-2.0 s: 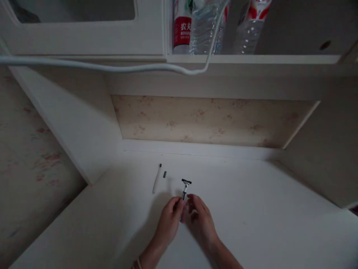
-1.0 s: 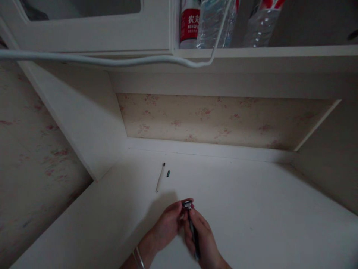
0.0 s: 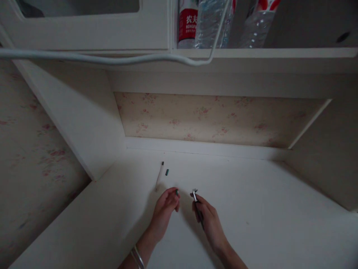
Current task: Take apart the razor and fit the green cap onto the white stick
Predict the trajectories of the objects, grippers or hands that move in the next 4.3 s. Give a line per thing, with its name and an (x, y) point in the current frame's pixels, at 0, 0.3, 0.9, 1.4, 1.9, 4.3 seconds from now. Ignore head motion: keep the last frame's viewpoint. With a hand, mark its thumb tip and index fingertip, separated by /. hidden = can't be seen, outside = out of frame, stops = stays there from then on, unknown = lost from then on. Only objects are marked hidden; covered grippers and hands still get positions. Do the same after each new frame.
black and silver razor handle: (198, 208) (200, 189) (198, 177) (196, 181) stops
green razor blade cartridge: (177, 193) (180, 198) (182, 202) (181, 201) (186, 206) (173, 189)
left hand: (177, 196)/(178, 190) (184, 203)/(178, 192) (186, 210)/(180, 196) (186, 208)/(179, 196) (190, 214)/(185, 200) (168, 192)/(170, 189)
right hand: (197, 202)/(190, 201) (197, 191)/(197, 186) (198, 177)/(198, 176) (198, 177)/(199, 175) (188, 201)/(187, 208) unknown

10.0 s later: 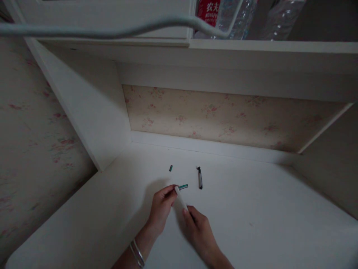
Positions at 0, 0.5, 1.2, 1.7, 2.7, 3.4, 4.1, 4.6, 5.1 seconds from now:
white toothbrush with dark bristles: (184, 205) (189, 201) (186, 205) (186, 206) (190, 203) (184, 206) (187, 205) (195, 201) (248, 187)
right hand: (187, 208)/(183, 215) (188, 206)/(185, 214) (187, 207)/(184, 217) (187, 208)/(185, 217) (189, 207)/(187, 218) (187, 208)/(185, 219) (187, 208)/(184, 218) (194, 204)/(191, 214) (249, 190)/(246, 187)

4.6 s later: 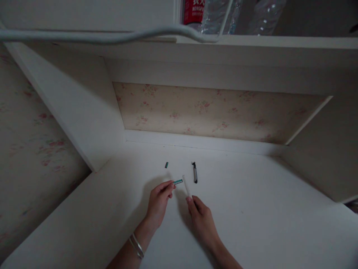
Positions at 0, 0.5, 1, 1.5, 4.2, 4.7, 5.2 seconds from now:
green razor blade cartridge: (177, 182) (179, 183) (181, 184) (182, 187) (246, 178) stops
white toothbrush with dark bristles: (189, 194) (240, 178) (241, 180) (243, 182) stops
right hand: (189, 198)/(187, 207) (240, 181)/(238, 179) (243, 180)/(243, 184) (213, 184)/(210, 178) (247, 180)/(250, 182) (249, 175)/(250, 179) (199, 172)/(201, 171)

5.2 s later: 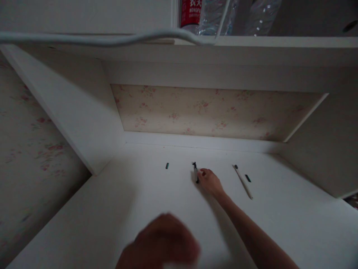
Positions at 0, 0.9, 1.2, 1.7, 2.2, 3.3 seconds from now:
black and silver razor handle: (196, 173) (201, 195) (200, 195) (201, 200) (196, 204) (194, 207)
green razor blade cartridge: (167, 166) (166, 167) (165, 167) (179, 171) (187, 182) (188, 188)
left hand: (174, 215)/(185, 207) (168, 170)/(172, 165) (166, 171)/(170, 167) (177, 169)/(181, 167) (182, 183)/(187, 179) (185, 190)/(188, 184)
right hand: (200, 172)/(201, 170) (200, 180)/(195, 182) (201, 181)/(196, 183) (202, 185)/(197, 193) (197, 190)/(194, 201) (192, 194)/(188, 204)

